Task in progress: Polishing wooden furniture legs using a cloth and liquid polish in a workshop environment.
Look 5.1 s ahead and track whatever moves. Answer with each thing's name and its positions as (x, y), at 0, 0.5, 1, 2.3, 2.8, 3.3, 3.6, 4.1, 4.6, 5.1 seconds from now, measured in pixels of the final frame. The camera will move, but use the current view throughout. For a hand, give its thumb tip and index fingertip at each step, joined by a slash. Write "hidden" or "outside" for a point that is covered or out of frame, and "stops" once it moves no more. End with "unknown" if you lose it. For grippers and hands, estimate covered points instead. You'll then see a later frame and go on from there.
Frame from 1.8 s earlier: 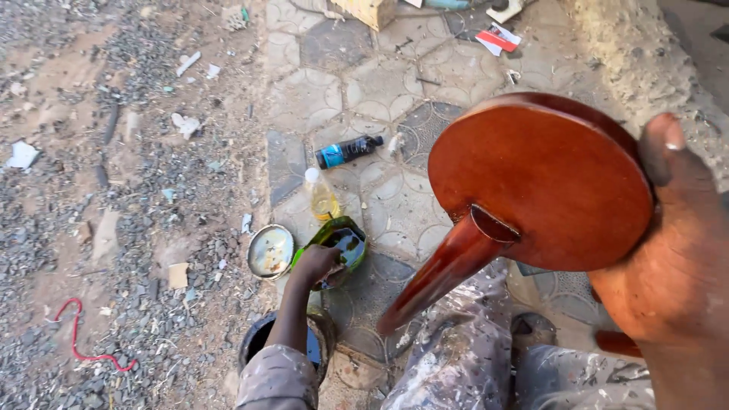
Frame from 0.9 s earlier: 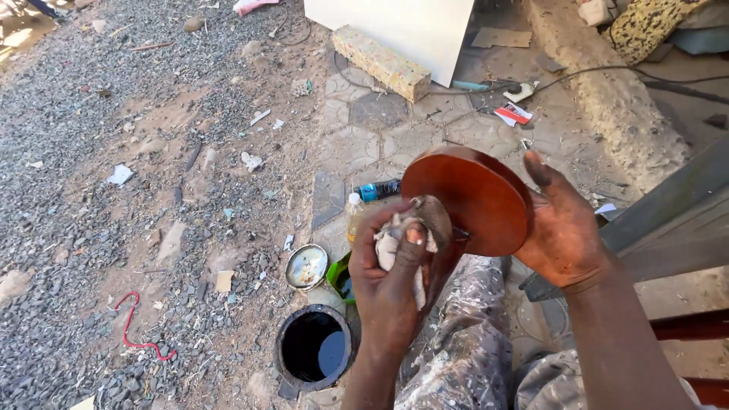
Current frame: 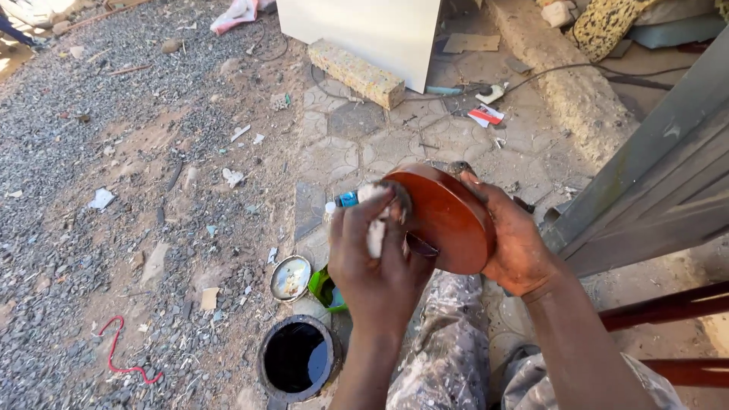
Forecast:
red-brown wooden furniture leg with round disc: (442, 230) (463, 233) (463, 232) (463, 238) (460, 232) (474, 219) (479, 227) (467, 235) (461, 237) (457, 225)
stained white polishing cloth wad: (382, 212) (422, 220) (418, 238) (406, 253) (394, 243) (458, 253) (445, 236) (402, 250) (448, 304) (491, 273)
left hand: (411, 231)/(405, 206) (429, 236)/(433, 208) (437, 262)/(437, 234) (437, 272)/(418, 254) (402, 275)/(406, 250) (465, 277)/(455, 263) (459, 264)/(459, 249) (418, 259)/(410, 234) (456, 289)/(453, 287) (495, 326)/(516, 282)
right hand: (478, 186)/(449, 187) (486, 187)/(457, 190) (495, 184)/(468, 183) (527, 189)/(496, 188) (530, 185)/(499, 189) (529, 181)/(497, 182) (526, 183)/(494, 182) (532, 188)/(501, 185) (525, 191)/(495, 190) (511, 199)/(470, 203)

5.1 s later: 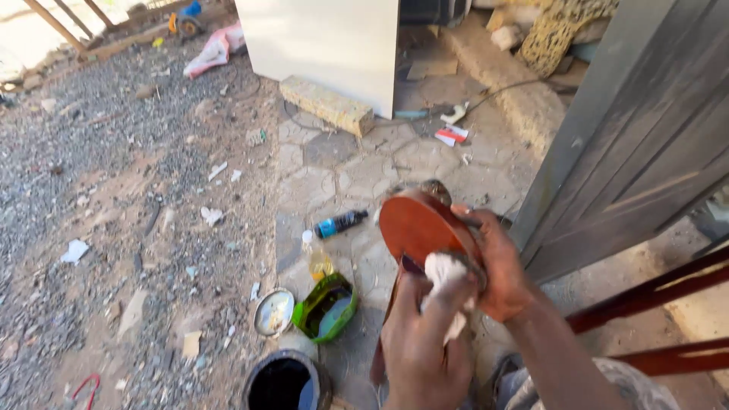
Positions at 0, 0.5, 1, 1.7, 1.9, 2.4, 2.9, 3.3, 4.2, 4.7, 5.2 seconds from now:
red-brown wooden furniture leg with round disc: (421, 239) (428, 257) (434, 256) (432, 250) (431, 247) (430, 243) (431, 243) (428, 239) (447, 248) stops
stained white polishing cloth wad: (452, 281) (362, 228) (399, 195) (361, 202) (375, 238) (428, 155) (388, 158) (359, 211) (378, 233) (380, 252) (381, 263)
left hand: (462, 332)/(474, 288) (365, 224)/(376, 218) (423, 200)/(424, 188) (356, 179)/(364, 183) (372, 216)/(379, 223) (443, 166)/(443, 162) (400, 139)/(400, 145) (357, 199)/(362, 197) (366, 211)/(376, 219) (374, 231)/(384, 238) (371, 245)/(386, 252)
right hand: (467, 211)/(431, 217) (488, 195)/(421, 214) (491, 189)/(424, 201) (494, 193)/(446, 199) (498, 194)/(463, 190) (505, 186)/(435, 192) (519, 185)/(442, 193) (518, 182)/(448, 193) (543, 186)/(461, 198) stops

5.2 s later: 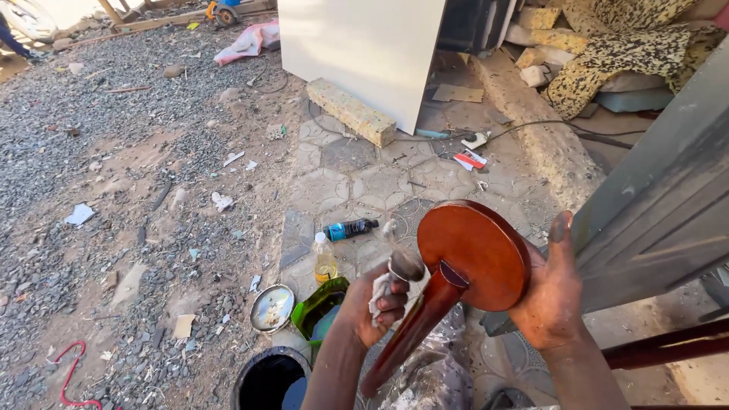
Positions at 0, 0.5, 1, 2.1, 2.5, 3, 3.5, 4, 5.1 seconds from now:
red-brown wooden furniture leg with round disc: (464, 270) (468, 273) (465, 274) (467, 277) (472, 275) (466, 276) (470, 270) (478, 264) (482, 265)
stained white polishing cloth wad: (394, 278) (447, 192) (390, 250) (451, 342) (427, 327) (451, 335) (445, 353) (427, 289) (430, 297)
left hand: (387, 259)/(401, 267) (460, 194)/(462, 177) (405, 249)/(397, 239) (459, 335)/(453, 335) (443, 341)/(431, 318) (459, 361)/(454, 342) (437, 365)/(441, 350) (433, 284)/(436, 270) (444, 309)/(443, 289)
right hand: (576, 223)/(486, 224) (575, 226)/(486, 225) (575, 228)/(487, 225) (563, 236)/(475, 237) (567, 236)/(478, 226) (564, 238)/(479, 231) (567, 234)/(483, 227) (584, 231)/(497, 225) (586, 240)/(496, 231)

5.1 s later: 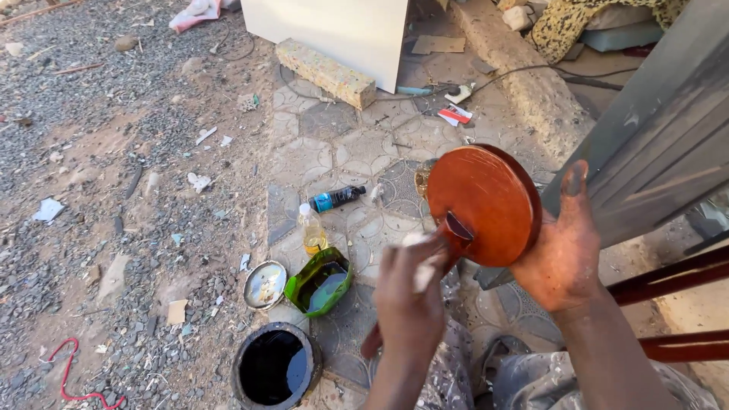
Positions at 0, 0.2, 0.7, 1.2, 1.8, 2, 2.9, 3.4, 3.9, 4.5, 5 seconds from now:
red-brown wooden furniture leg with round disc: (475, 216) (483, 222) (474, 218) (473, 216) (474, 191) (475, 191) (456, 217) (485, 204) (464, 232) (463, 269) (464, 246)
stained white polishing cloth wad: (421, 257) (446, 264) (415, 297) (298, 294) (318, 284) (324, 289) (330, 265) (504, 274) (489, 303) (572, 205) (563, 166)
left hand: (437, 268)/(435, 248) (458, 283)/(459, 265) (433, 306)/(423, 287) (312, 285)/(301, 281) (319, 287)/(317, 285) (326, 287)/(321, 287) (324, 241)/(339, 245) (512, 289)/(535, 250) (491, 338)/(508, 335) (543, 190)/(540, 186) (544, 167)/(571, 152)
right hand: (588, 176)/(489, 179) (599, 183)/(498, 183) (592, 179)/(487, 176) (581, 174)/(502, 167) (559, 153)/(495, 154) (563, 153)/(501, 152) (524, 195)/(477, 184) (516, 216)/(469, 193) (506, 218)/(468, 203) (505, 224)/(473, 212) (501, 217)/(471, 204)

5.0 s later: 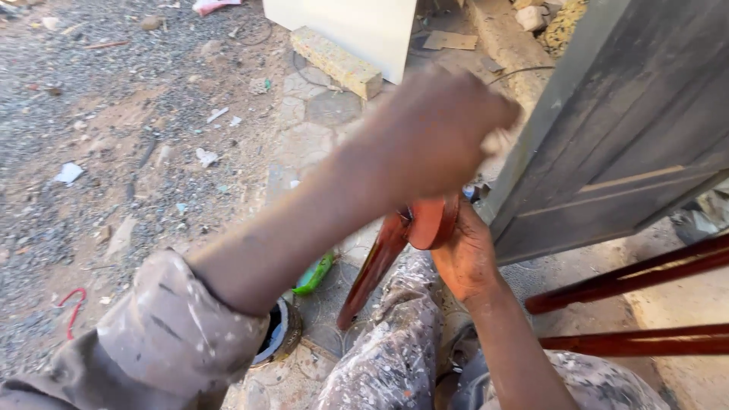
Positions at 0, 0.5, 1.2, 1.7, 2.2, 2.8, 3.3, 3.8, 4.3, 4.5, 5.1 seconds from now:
red-brown wooden furniture leg with round disc: (421, 223) (414, 200) (419, 175) (419, 220) (420, 248) (414, 220) (435, 239) (435, 244) stops
stained white polishing cloth wad: (494, 145) (436, 280) (432, 212) (407, 109) (495, 170) (394, 343) (425, 317) (434, 330) (422, 326) (426, 329) (419, 351)
left hand: (478, 145)/(502, 132) (415, 285)/(432, 279) (429, 245)/(450, 234) (423, 120)/(413, 85) (470, 168)/(487, 152) (403, 348)/(404, 332) (408, 294)/(424, 300) (416, 303)/(431, 302) (403, 301)/(424, 310) (408, 304)/(430, 310) (410, 333)/(412, 314)
right hand: (455, 197)/(431, 185) (454, 201)/(432, 185) (458, 214)/(442, 200) (458, 216)/(435, 199) (452, 216)/(433, 196) (448, 223)/(430, 196) (481, 236)/(457, 214) (484, 238)/(462, 215) (487, 239)/(463, 218) (484, 239)/(461, 223) (480, 233)/(454, 216)

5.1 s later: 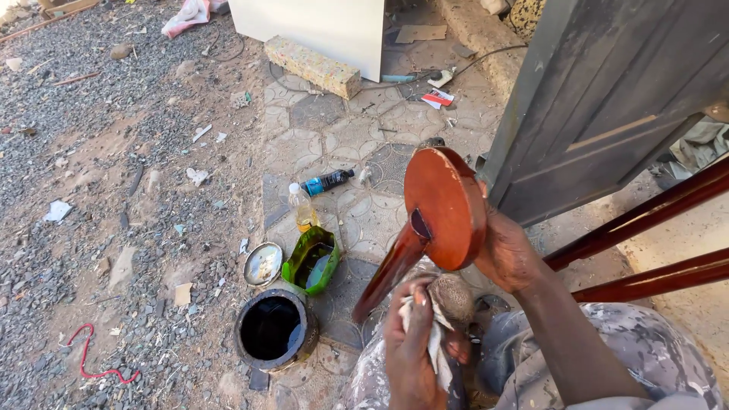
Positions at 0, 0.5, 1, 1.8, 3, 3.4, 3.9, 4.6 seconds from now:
red-brown wooden furniture leg with round disc: (435, 220) (431, 219) (430, 215) (439, 202) (442, 211) (442, 212) (442, 212) (443, 189)
stained white polishing cloth wad: (441, 315) (447, 298) (428, 297) (454, 260) (476, 251) (489, 169) (418, 117) (444, 223)
left hand: (431, 300)/(429, 284) (462, 302)/(467, 297) (437, 308)/(447, 299) (451, 292)/(472, 260) (472, 280)/(476, 272) (472, 184)/(488, 174) (432, 110)/(425, 105) (457, 240)/(473, 227)
right hand: (480, 201)/(453, 191) (475, 194)/(441, 179) (475, 192)/(435, 180) (487, 189)/(448, 179) (488, 201)/(455, 190) (477, 197)/(445, 184) (491, 191)/(456, 180) (492, 194)/(463, 185)

